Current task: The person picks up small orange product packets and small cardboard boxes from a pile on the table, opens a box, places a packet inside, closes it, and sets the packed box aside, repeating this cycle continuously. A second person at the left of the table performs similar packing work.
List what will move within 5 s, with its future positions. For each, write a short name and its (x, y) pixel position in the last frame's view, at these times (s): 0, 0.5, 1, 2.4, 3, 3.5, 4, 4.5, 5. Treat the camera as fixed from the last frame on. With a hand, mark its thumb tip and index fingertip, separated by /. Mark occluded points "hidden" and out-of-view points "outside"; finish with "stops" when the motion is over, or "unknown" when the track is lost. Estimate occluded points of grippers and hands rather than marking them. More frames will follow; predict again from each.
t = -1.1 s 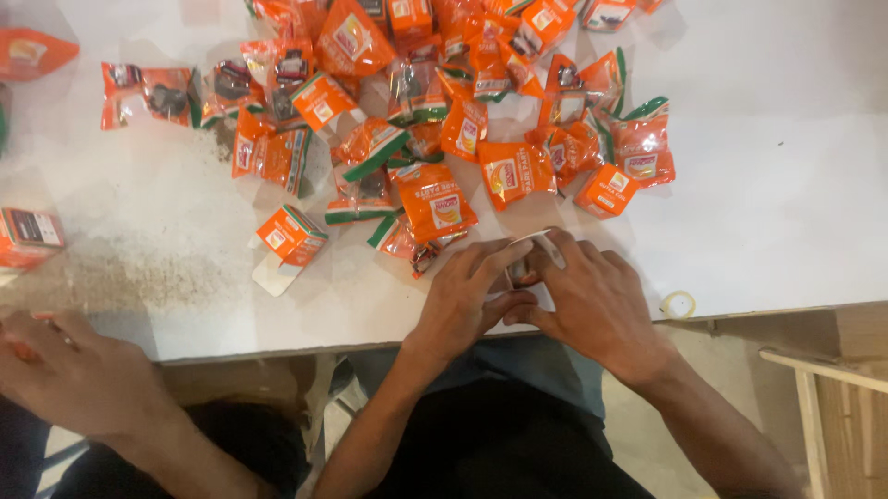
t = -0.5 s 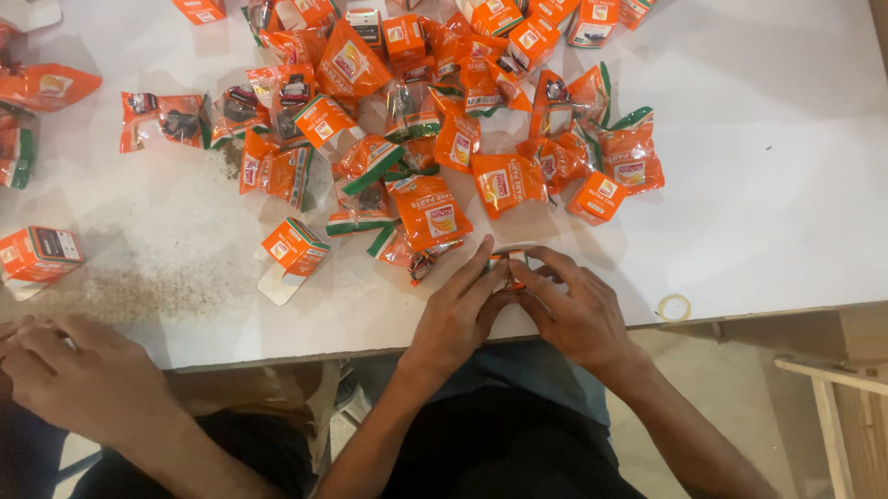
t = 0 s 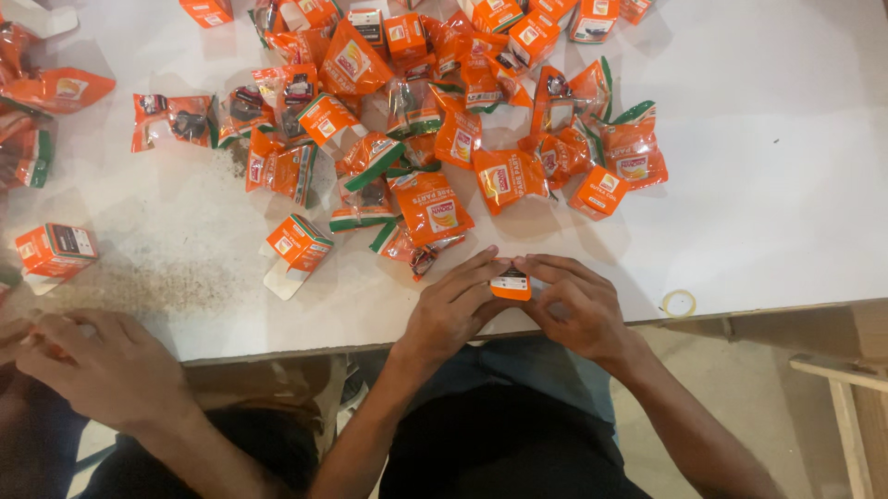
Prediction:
small orange box with black and white label: (511, 281) (507, 277) (511, 289) (601, 203) stops
small orange cardboard box: (298, 245) (298, 245) (298, 245) (318, 231) (502, 248) (500, 262) (506, 273) (516, 268) (524, 268)
orange packet with green edge: (408, 247) (408, 247) (408, 247) (385, 232) (549, 266) (544, 274) (521, 264) stops
left hand: (510, 300)/(507, 282) (501, 304)/(505, 282) (510, 312)/(500, 296) (346, 229)/(296, 208) (489, 275)/(497, 222) (510, 293)/(497, 228) (509, 296)/(505, 212) (527, 293)/(508, 214) (530, 295)/(507, 230)
right hand: (518, 298)/(538, 288) (521, 297)/(515, 279) (525, 317)/(515, 298) (421, 253)/(403, 220) (567, 265)/(563, 252) (557, 281)/(545, 259) (535, 295)/(528, 258) (525, 282)/(521, 261) (528, 269)/(525, 260)

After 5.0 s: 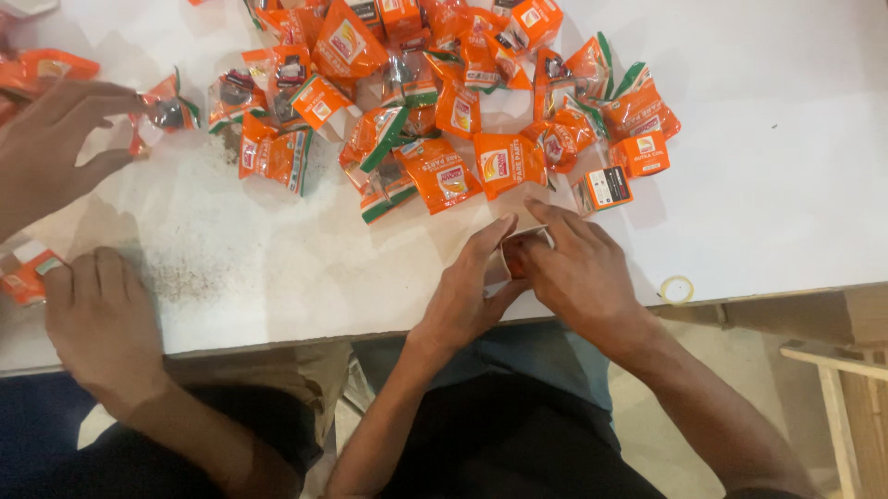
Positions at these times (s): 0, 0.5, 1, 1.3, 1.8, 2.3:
left hand: (528, 282)/(505, 217) (508, 270)/(509, 241) (510, 274)/(505, 261) (505, 291)/(493, 263) (495, 293)/(496, 275) (489, 291)/(493, 278)
right hand: (527, 257)/(523, 248) (527, 274)/(540, 222) (521, 275)/(518, 256) (527, 281)/(537, 280) (516, 288)/(513, 260) (520, 282)/(517, 269)

